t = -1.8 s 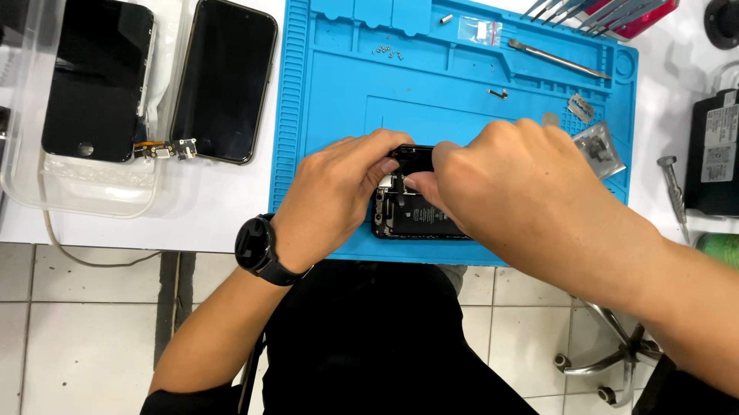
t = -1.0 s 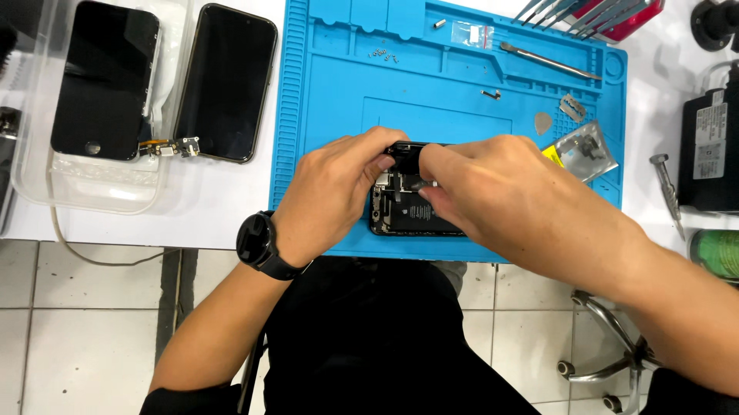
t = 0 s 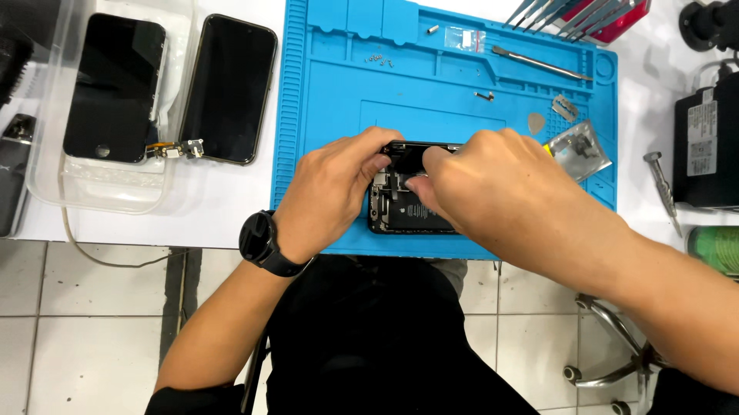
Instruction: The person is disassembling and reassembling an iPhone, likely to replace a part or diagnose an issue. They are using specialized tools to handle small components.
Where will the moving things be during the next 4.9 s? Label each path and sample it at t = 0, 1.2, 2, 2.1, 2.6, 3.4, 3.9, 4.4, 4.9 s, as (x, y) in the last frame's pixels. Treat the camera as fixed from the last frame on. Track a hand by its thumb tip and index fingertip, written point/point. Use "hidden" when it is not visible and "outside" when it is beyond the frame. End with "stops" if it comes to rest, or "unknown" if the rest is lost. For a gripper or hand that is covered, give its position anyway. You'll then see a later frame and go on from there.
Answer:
black iPhone under repair: (410, 196) (410, 189) (443, 178) (446, 177) (440, 173) (444, 177) (447, 173) (432, 192) (430, 200)
silver screwdriver with green cap: hidden hidden (541, 199) (543, 198) (509, 187) (492, 185) (593, 131) (521, 134) (519, 149)
left hand: (384, 152)/(399, 150) (384, 151)/(400, 151) (390, 147)/(408, 140) (399, 152)/(411, 136) (421, 173)/(418, 164) (418, 165)/(416, 166) (416, 161)/(418, 168) (398, 154)/(396, 165) (332, 149)/(349, 161)
right hand: (421, 178)/(472, 180) (416, 205)/(427, 166) (539, 195)/(553, 193) (551, 192)/(558, 189) (520, 183)/(531, 181) (495, 184)/(511, 181) (624, 161)/(619, 141) (513, 160)/(526, 146) (510, 176)/(525, 158)

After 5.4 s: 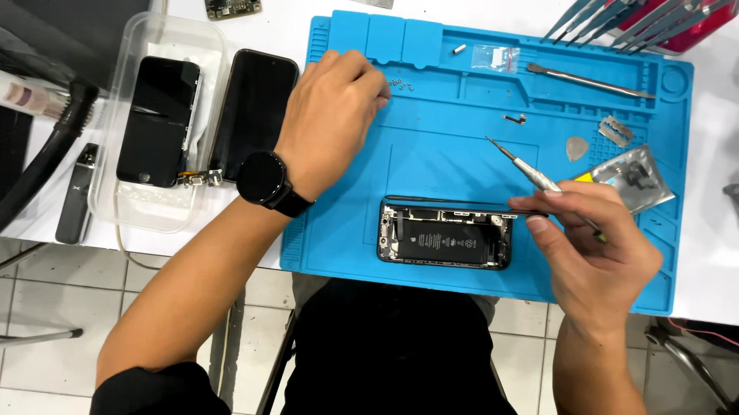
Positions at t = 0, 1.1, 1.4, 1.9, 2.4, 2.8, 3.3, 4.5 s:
silver screwdriver with green cap: (543, 183) (566, 200) (557, 205) stops
left hand: (375, 94)/(376, 95) (432, 219)/(434, 204) (430, 220)/(429, 205) (426, 223)/(423, 203) (426, 224)/(420, 205) (428, 220)/(422, 203) (426, 225)/(419, 210) (419, 274)/(434, 206)
right hand: (532, 216)/(554, 197) (581, 212)/(583, 207) (505, 248)/(495, 228) (482, 237)/(474, 223) (488, 243)/(479, 225) (486, 240)/(472, 225) (486, 245)/(473, 227) (534, 283)/(545, 268)

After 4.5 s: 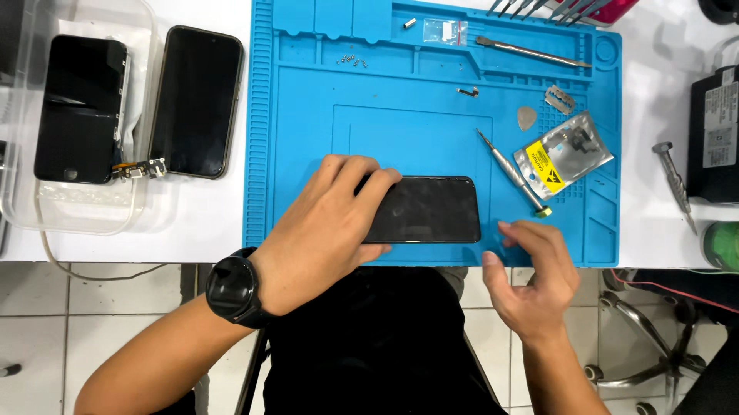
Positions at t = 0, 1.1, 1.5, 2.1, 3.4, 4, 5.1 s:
left hand: (388, 251)/(397, 180) (383, 256)/(401, 166) stops

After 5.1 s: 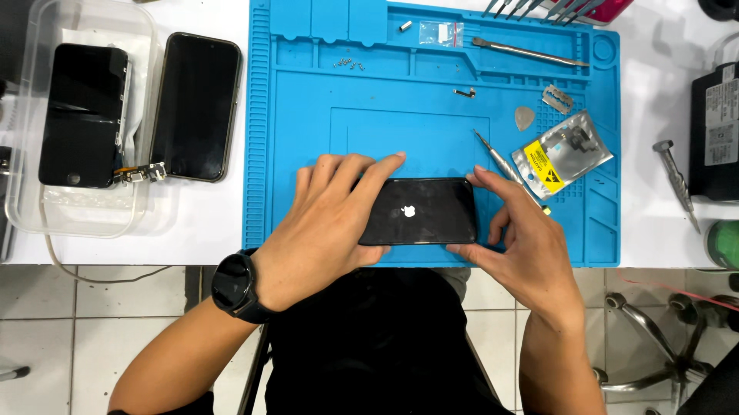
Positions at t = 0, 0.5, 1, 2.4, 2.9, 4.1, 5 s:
black iPhone under repair: (412, 212) (414, 210) (416, 211) (408, 202) (407, 199) (408, 197) (393, 186)
silver screwdriver with green cap: (509, 172) (509, 172) (509, 172) (509, 172) (509, 172) (595, 162) (404, 175)
left hand: (380, 257)/(398, 161) (393, 242)/(399, 176) (396, 253)/(419, 170) (385, 170)/(401, 164) (384, 163)/(397, 158) (362, 173)/(371, 158) (358, 162)/(363, 142)
right hand: (451, 246)/(477, 170) (459, 238)/(478, 177) (463, 247)/(475, 187) (456, 233)/(431, 202) (458, 229)/(431, 204) (592, 188)/(594, 173) (434, 178)/(433, 178)

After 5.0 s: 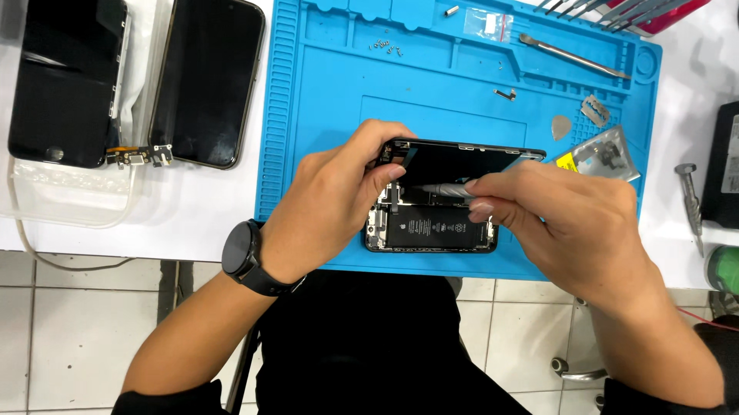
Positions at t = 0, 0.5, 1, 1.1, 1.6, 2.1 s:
right hand: (480, 194)/(480, 194) (477, 193)/(471, 188) (471, 193)/(461, 183) (470, 195)/(459, 185) (471, 194)/(463, 188) (468, 194)/(466, 191)

